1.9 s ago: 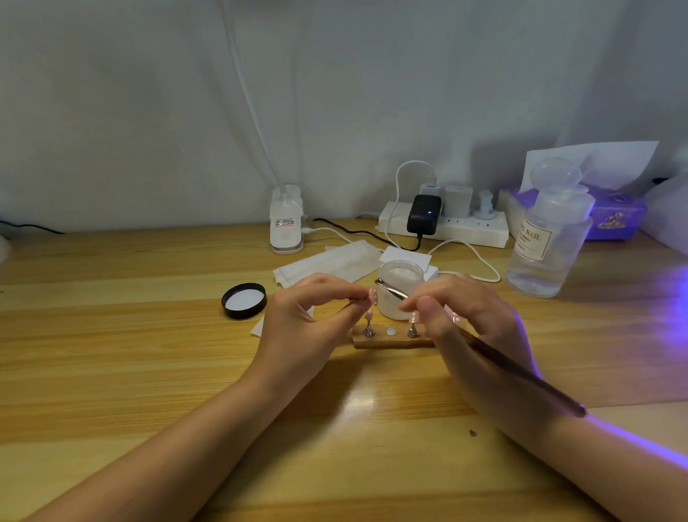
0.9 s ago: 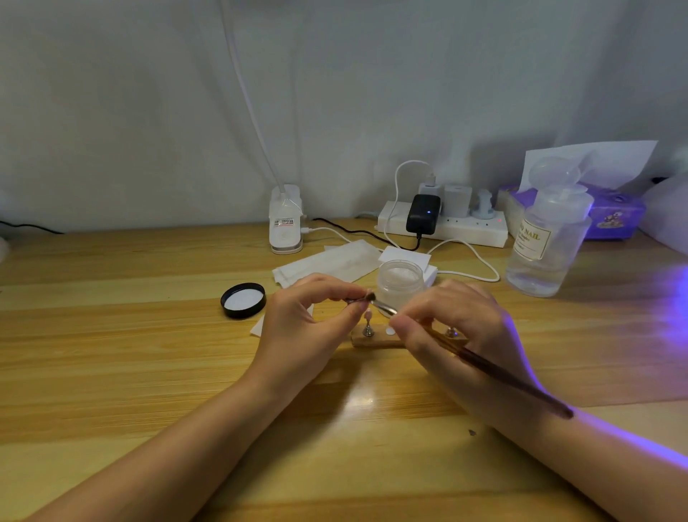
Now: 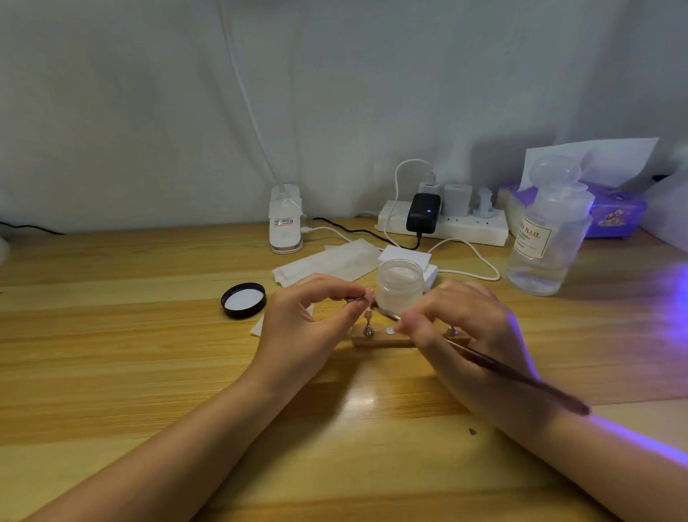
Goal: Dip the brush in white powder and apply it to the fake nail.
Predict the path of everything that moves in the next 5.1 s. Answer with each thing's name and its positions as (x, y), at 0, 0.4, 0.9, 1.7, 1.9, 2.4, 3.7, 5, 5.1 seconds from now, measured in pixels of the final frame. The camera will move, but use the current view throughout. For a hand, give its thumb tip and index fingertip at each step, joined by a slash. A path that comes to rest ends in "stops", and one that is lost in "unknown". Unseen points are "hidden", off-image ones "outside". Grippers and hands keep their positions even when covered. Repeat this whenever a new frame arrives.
brown-handled nail brush: (480, 360) (498, 360) (464, 358) (493, 364) (459, 357) (489, 362) (490, 358) (481, 354) (473, 351)
right hand: (407, 309)/(395, 328) (414, 309)/(409, 339) (397, 315)/(389, 320) (406, 313)/(405, 339) (394, 315)/(386, 318) (409, 309)/(402, 332) (421, 302)/(402, 328) (423, 295)/(396, 320) (416, 297)/(392, 320)

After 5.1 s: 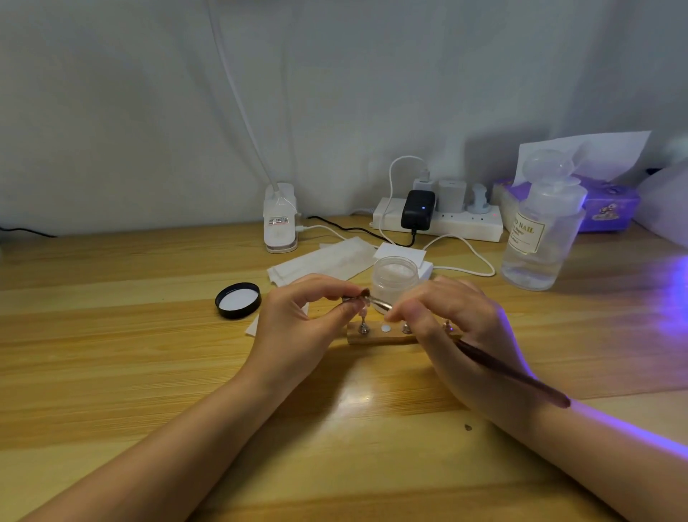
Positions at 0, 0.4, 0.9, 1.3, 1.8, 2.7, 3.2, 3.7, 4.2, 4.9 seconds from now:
brown-handled nail brush: (467, 348) (478, 352) (474, 353) (465, 356) (469, 339) (484, 338) (491, 344) (446, 326) (450, 326) (439, 331)
pink fake nail on metal peg: (360, 298) (362, 295) (360, 292) (360, 290) (363, 289) (364, 290) (365, 290) (372, 300) (388, 305) (387, 318)
left hand: (365, 304)/(372, 290) (366, 304)/(372, 289) (371, 299)/(371, 287) (364, 299)/(369, 282) (365, 299)/(375, 283) (363, 302)/(380, 281) (365, 300)/(379, 283) (378, 309)/(381, 290) (397, 325)/(390, 290) (391, 337)/(386, 284)
right hand: (410, 295)/(387, 318) (414, 296)/(387, 325) (412, 296)/(385, 325) (401, 297)/(380, 315) (414, 284)/(385, 301) (429, 283)/(392, 316) (426, 292)/(397, 330) (374, 322)/(385, 291) (384, 311)/(394, 286) (377, 321)/(387, 303)

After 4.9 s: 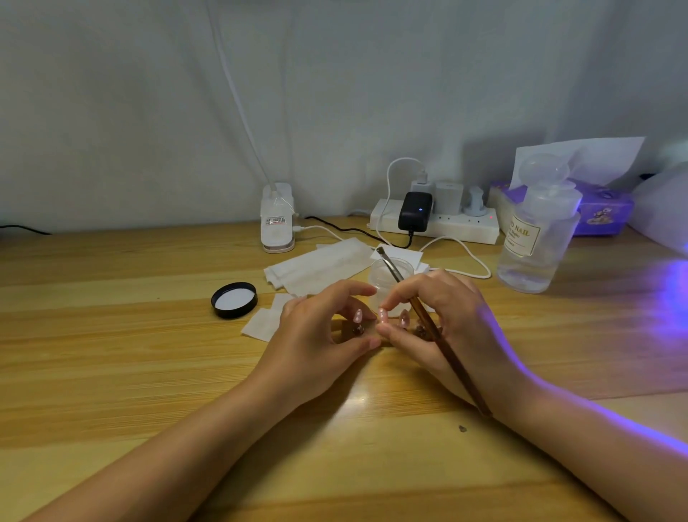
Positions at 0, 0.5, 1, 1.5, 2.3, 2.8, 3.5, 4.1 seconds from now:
brown-handled nail brush: (434, 333) (434, 327) (435, 329) (442, 332) (516, 264) (412, 229) (478, 220) (481, 317)
pink fake nail on metal peg: (404, 320) (404, 320) (396, 316) (391, 310) (366, 294) (359, 286) (354, 284) (366, 287)
left hand: (387, 338)/(383, 285) (379, 335)/(376, 286) (374, 335)/(373, 287) (409, 340)/(393, 296) (375, 302)/(377, 281) (362, 302)/(369, 288) (359, 301)/(368, 287) (360, 300)/(374, 279)
right hand: (373, 322)/(383, 304) (371, 332)/(383, 299) (381, 324)/(388, 303) (380, 317)/(383, 294) (472, 223)/(423, 241) (360, 238)/(393, 251) (437, 202)/(453, 227) (425, 266)/(404, 284)

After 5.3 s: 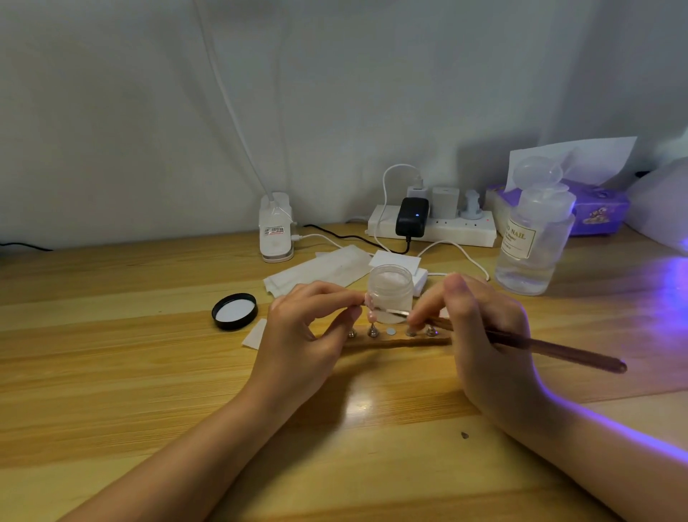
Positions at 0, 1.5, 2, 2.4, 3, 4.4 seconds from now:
brown-handled nail brush: (499, 337) (496, 322) (480, 347) (483, 346) (472, 340) (460, 341)
left hand: (363, 309)/(375, 291) (370, 315)/(377, 298) (363, 315)/(368, 304) stops
right hand: (447, 275)/(408, 314) (448, 267)/(412, 309) (425, 285)/(396, 325) (427, 285)/(396, 327) (421, 278)/(394, 314) (408, 294)/(384, 318)

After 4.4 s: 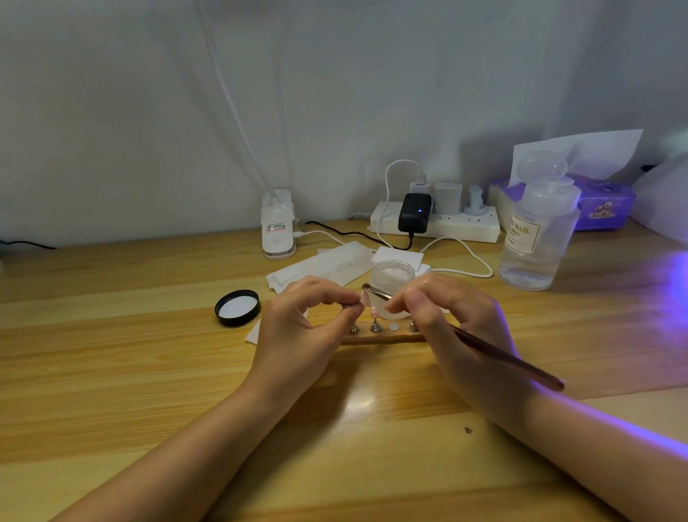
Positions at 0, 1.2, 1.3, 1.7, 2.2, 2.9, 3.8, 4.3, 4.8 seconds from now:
brown-handled nail brush: (463, 336) (461, 340) (459, 338) (463, 325) (466, 334) (463, 330) (479, 342) (478, 344) (464, 342)
right hand: (410, 289)/(386, 313) (403, 290)/(379, 309) (403, 287)/(379, 314) (423, 277)/(387, 306) (415, 285)/(385, 322) (417, 281)/(387, 313) (411, 290)/(390, 338) (415, 291)/(395, 338) (408, 290)/(385, 318)

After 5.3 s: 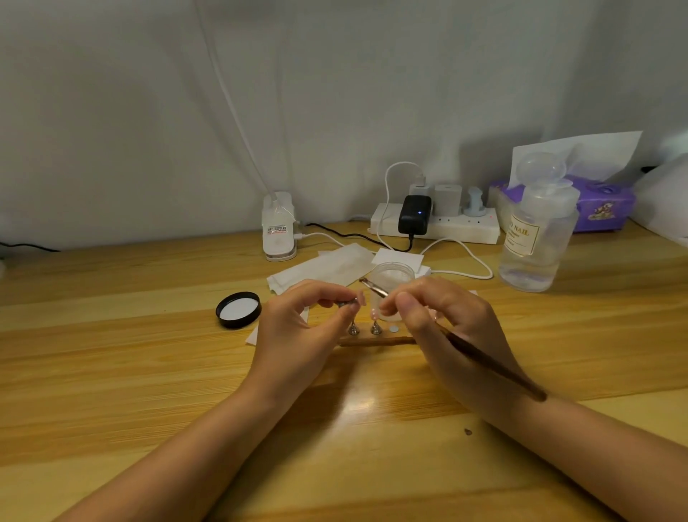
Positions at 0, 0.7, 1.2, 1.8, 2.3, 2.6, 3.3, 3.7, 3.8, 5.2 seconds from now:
brown-handled nail brush: (453, 338) (465, 336) (458, 330) (459, 353) (456, 334) (468, 339) (463, 337) (472, 336) (486, 339) (488, 344)
right hand: (401, 293)/(379, 309) (414, 286)/(387, 314) (410, 286)/(381, 318) (397, 302)/(375, 334) (401, 290)/(379, 309) (405, 295)/(384, 334) (412, 286)/(389, 318) (420, 283)/(393, 325) (431, 283)/(402, 336) (425, 285)/(403, 330)

